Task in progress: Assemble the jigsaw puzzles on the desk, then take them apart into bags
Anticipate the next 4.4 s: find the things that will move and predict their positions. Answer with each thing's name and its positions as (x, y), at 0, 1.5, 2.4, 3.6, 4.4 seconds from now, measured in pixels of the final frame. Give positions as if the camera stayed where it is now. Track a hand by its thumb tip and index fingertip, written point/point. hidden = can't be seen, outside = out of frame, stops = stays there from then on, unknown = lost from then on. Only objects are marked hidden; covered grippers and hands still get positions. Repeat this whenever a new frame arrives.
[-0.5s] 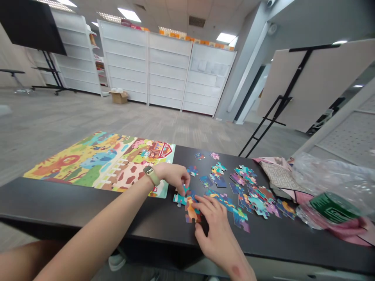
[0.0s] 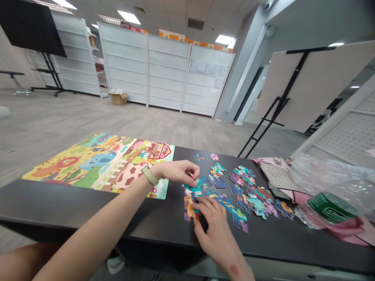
teal and orange puzzle piece: (195, 189) (197, 208) (198, 210) (193, 217) (193, 217)
left hand: (200, 191)/(194, 181) (187, 205)/(194, 196) (191, 207)/(194, 196) (187, 211)/(191, 194) (182, 207)/(189, 192)
right hand: (199, 218)/(191, 208) (203, 218)/(195, 213) (208, 217)/(203, 201) (246, 232)/(247, 222) (258, 204)/(257, 196)

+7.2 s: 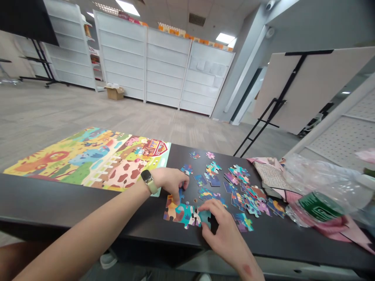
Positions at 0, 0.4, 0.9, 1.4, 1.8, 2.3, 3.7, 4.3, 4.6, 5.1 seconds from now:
blue puzzle piece with yellow stripe: (221, 205) (221, 205) (221, 205) (221, 205) (221, 205) (221, 205) (217, 196) (220, 195) (219, 196) (214, 201)
blue patterned puzzle piece: (187, 169) (187, 169) (187, 169) (187, 169) (187, 169) hidden (188, 169) (188, 168) (187, 167) (182, 163)
left hand: (176, 204)/(184, 191) (176, 203)/(184, 191) (176, 203)/(184, 191) (197, 206)/(196, 196) (199, 212)/(199, 201) (194, 186)/(197, 185) (194, 176)/(191, 172) (190, 173)/(191, 169) (190, 172)/(190, 167) (202, 183)/(202, 177)
right hand: (208, 224)/(199, 214) (205, 223)/(196, 222) (206, 219)/(196, 218) (257, 204)/(255, 199) (238, 203)/(237, 195) (240, 194)/(236, 189) (225, 202)/(219, 198) (235, 201)/(226, 194) (242, 207)/(235, 190) (234, 208)/(222, 207)

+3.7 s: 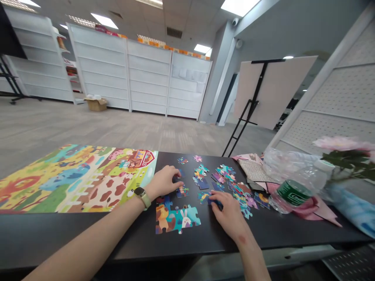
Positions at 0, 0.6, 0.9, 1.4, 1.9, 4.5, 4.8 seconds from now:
blue patterned puzzle piece: (176, 176) (176, 175) (174, 173) (168, 170) (171, 166) (169, 169) (169, 169)
left hand: (181, 181)/(179, 178) (178, 179)/(179, 175) (178, 178)/(178, 173) (190, 188)/(190, 181) (173, 171)/(172, 169) (165, 239)/(163, 224) (172, 203)/(169, 203)
right hand: (213, 202)/(207, 200) (221, 200)/(214, 195) (229, 204)/(222, 189) (222, 207)/(211, 208) (215, 205)/(210, 206) unknown

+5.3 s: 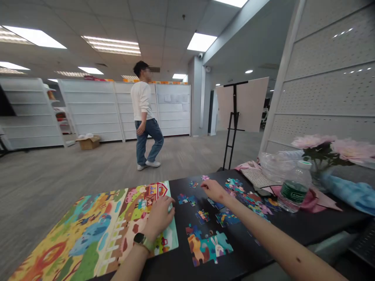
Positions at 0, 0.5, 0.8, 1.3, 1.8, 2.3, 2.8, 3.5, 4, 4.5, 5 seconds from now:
dark blue and purple puzzle piece: (195, 184) (193, 186) (189, 203) (190, 211) (190, 219) (191, 223) (192, 220) (187, 223) (186, 234) (187, 238) (184, 226)
left hand: (174, 210)/(177, 206) (173, 212)/(176, 207) (187, 214)/(190, 200) (189, 217)/(189, 212) (191, 223)/(190, 218) (189, 224)/(191, 217) (190, 220)/(194, 217) (186, 220)/(185, 215) (184, 230)/(187, 228) (183, 231)/(188, 232) (181, 219)/(185, 220)
right hand: (203, 189)/(202, 188) (188, 181)/(189, 178) (189, 202)/(188, 200) (210, 211)/(206, 213) (215, 210)/(212, 211) (216, 210)/(212, 211) (201, 248)/(192, 245) (202, 247)/(194, 246) (203, 240)/(196, 242) stops

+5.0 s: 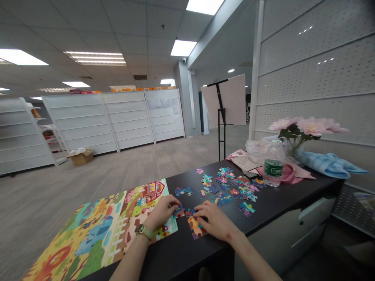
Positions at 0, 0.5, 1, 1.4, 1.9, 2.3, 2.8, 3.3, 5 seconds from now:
dark blue and purple puzzle piece: (180, 212) (182, 210) (181, 209) (183, 207) (183, 210) (184, 209) (183, 207) (181, 206) (189, 201)
left hand: (177, 206)/(181, 206) (179, 206)/(182, 205) (183, 213)/(184, 207) (181, 203)/(185, 204) (183, 209)/(187, 209) (183, 210)/(189, 209) (181, 215)/(184, 202) (177, 213)/(180, 203) (189, 205)/(188, 198)
right hand: (198, 217)/(192, 219) (197, 221)/(192, 218) (199, 221)/(192, 220) (200, 221)/(194, 220) (200, 221)/(193, 219) (200, 221)/(193, 218) (201, 220)/(195, 218) (201, 219)/(195, 217) (218, 204)/(210, 198)

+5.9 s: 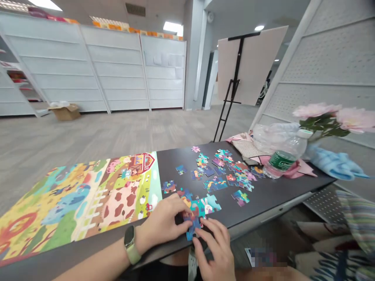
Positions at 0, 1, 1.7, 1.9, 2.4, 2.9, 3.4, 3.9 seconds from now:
dark blue and purple puzzle piece: (193, 226) (192, 227) (193, 232) (194, 231) (193, 197) stops
left hand: (190, 222)/(193, 218) (189, 229)/(194, 219) (185, 205)/(191, 208) (184, 205)/(190, 207) (185, 218)/(188, 220) (186, 218)/(194, 211) (186, 219)/(195, 211) (178, 199)/(183, 197)
right hand: (199, 240)/(194, 232) (201, 240)/(196, 235) (201, 241)/(202, 233) (206, 237)/(206, 235) (201, 201)/(199, 202) (208, 205)/(197, 204) (207, 205)/(196, 204) (218, 202)/(211, 191)

